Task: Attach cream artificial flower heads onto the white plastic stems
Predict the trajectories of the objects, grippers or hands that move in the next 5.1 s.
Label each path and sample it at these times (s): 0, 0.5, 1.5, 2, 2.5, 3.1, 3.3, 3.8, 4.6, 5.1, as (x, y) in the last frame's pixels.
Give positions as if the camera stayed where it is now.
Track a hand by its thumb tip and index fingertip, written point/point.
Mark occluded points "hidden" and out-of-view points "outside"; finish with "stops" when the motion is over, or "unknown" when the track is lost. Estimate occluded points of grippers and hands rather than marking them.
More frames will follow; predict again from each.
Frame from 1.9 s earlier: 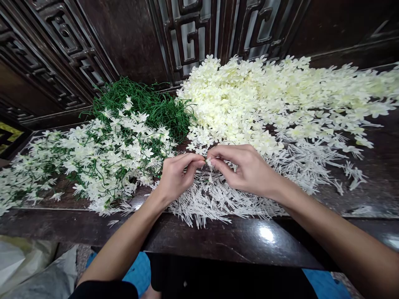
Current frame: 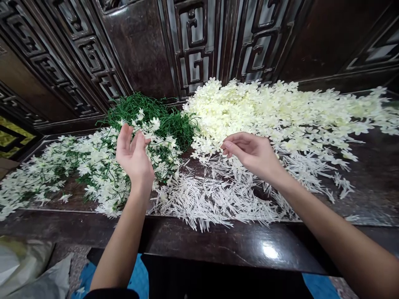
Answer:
green branched plastic stem: hidden hidden (220, 129) (211, 158) (217, 148) (216, 160) (218, 158) (219, 157) (218, 161) (216, 159)
cream flower head: hidden hidden hidden hidden hidden hidden hidden hidden (217, 169) (207, 159)
left hand: (142, 134)/(128, 123) (148, 139)/(135, 122) (181, 147)/(176, 144) (204, 162)/(209, 155) (186, 148)/(184, 143) (211, 166)/(208, 156) (205, 158)/(200, 153) (193, 153)/(189, 145) (214, 167)/(214, 167) (208, 166)/(208, 160)
right hand: (220, 147)/(221, 146) (191, 155)/(183, 151) (229, 137)/(229, 131) (218, 157)/(217, 152) (247, 131)/(249, 125) (226, 151)/(223, 146) (234, 144)/(233, 138) (238, 160)/(235, 161) (220, 174)/(224, 169) (227, 192)/(219, 191)

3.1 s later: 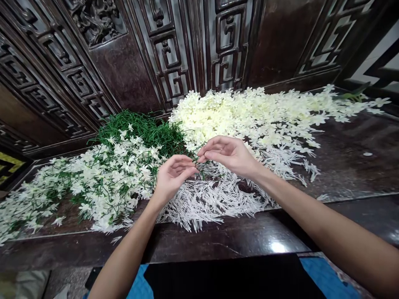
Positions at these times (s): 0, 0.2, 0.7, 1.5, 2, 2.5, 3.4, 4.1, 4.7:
cream flower head: hidden hidden hidden (202, 171) (193, 163) (195, 165) (197, 169) (196, 166) (196, 166)
left hand: (196, 168)/(192, 161) (190, 163)/(185, 159) (180, 159)/(175, 153) (199, 170)/(199, 169) (195, 169)/(195, 164) (190, 173)/(197, 172) (197, 170)/(195, 171) (196, 171)/(195, 166) (197, 170)/(196, 167)
right hand: (205, 154)/(203, 149) (214, 147)/(213, 142) (222, 161)/(220, 162) (204, 175)/(208, 170) (215, 191)/(208, 191) (213, 184)/(208, 186) (206, 171)/(205, 174) (203, 171)/(203, 175) (201, 169)/(195, 172)

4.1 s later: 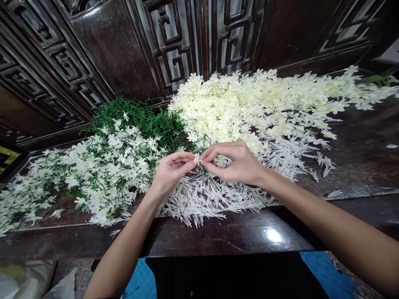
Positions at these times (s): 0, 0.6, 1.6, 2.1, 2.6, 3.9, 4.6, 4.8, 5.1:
cream flower head: (197, 159) (197, 159) (204, 152) (203, 156) (201, 157) stops
left hand: (198, 164)/(196, 158) (199, 163)/(197, 160) (191, 157)/(193, 154) (191, 157)/(194, 154) (196, 161)/(200, 162) (199, 163)/(205, 171) (194, 165)/(202, 168) (192, 161)/(199, 160) (193, 161)/(198, 159)
right hand: (205, 164)/(205, 170) (203, 162)/(196, 166) (206, 156)/(204, 159) (204, 159)/(200, 161) (204, 162)/(199, 166) (204, 164)/(200, 170) (203, 166)/(198, 171) (200, 169)/(194, 157) (202, 163)/(197, 162)

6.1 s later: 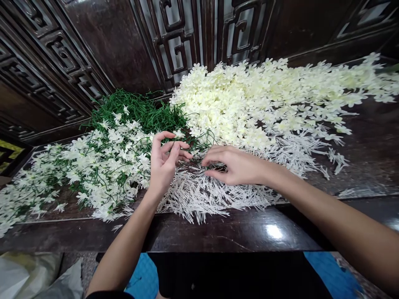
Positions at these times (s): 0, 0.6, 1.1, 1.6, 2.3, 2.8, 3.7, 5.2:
green branched plastic stem: (198, 145) (200, 144) (202, 145) (201, 151) (205, 153) (205, 154) (209, 151) (210, 148)
cream flower head: hidden hidden hidden hidden hidden (188, 151) (199, 152) (199, 154)
left hand: (181, 145)/(176, 138) (180, 142)/(188, 146) (182, 143)/(188, 150) (191, 155)/(197, 152) (188, 157)/(193, 155) (187, 149)/(187, 148) (197, 154)/(198, 152) (198, 156)/(201, 152)
right hand: (205, 174)/(203, 172) (203, 170)/(196, 166) (205, 171)/(192, 173) (212, 148)/(202, 146) (211, 150)/(205, 153) (206, 155)/(199, 152) (204, 156)/(197, 157) (206, 157)/(197, 160)

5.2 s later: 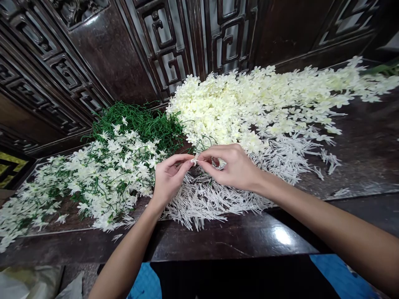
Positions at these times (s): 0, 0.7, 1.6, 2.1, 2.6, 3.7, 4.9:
cream flower head: (195, 160) (196, 164) (196, 169) (196, 158) (196, 160) (197, 158) (193, 158)
left hand: (194, 162)/(196, 158) (195, 165)/(199, 164) (198, 170)/(197, 165) (189, 159)/(188, 154) (193, 162)/(188, 156) (190, 161)/(187, 160) (191, 161)/(192, 160)
right hand: (201, 163)/(193, 166) (201, 164)/(194, 169) (201, 167)/(191, 170) (201, 158)/(193, 162) (194, 174)/(190, 153) (198, 166)/(194, 163) (198, 167)/(195, 159)

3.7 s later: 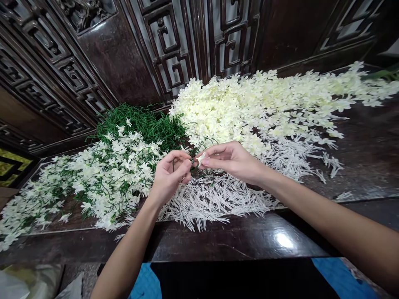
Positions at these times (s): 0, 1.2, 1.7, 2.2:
left hand: (193, 162)/(191, 161) (194, 163)/(195, 161) (195, 162)/(195, 161) (200, 168)/(197, 160)

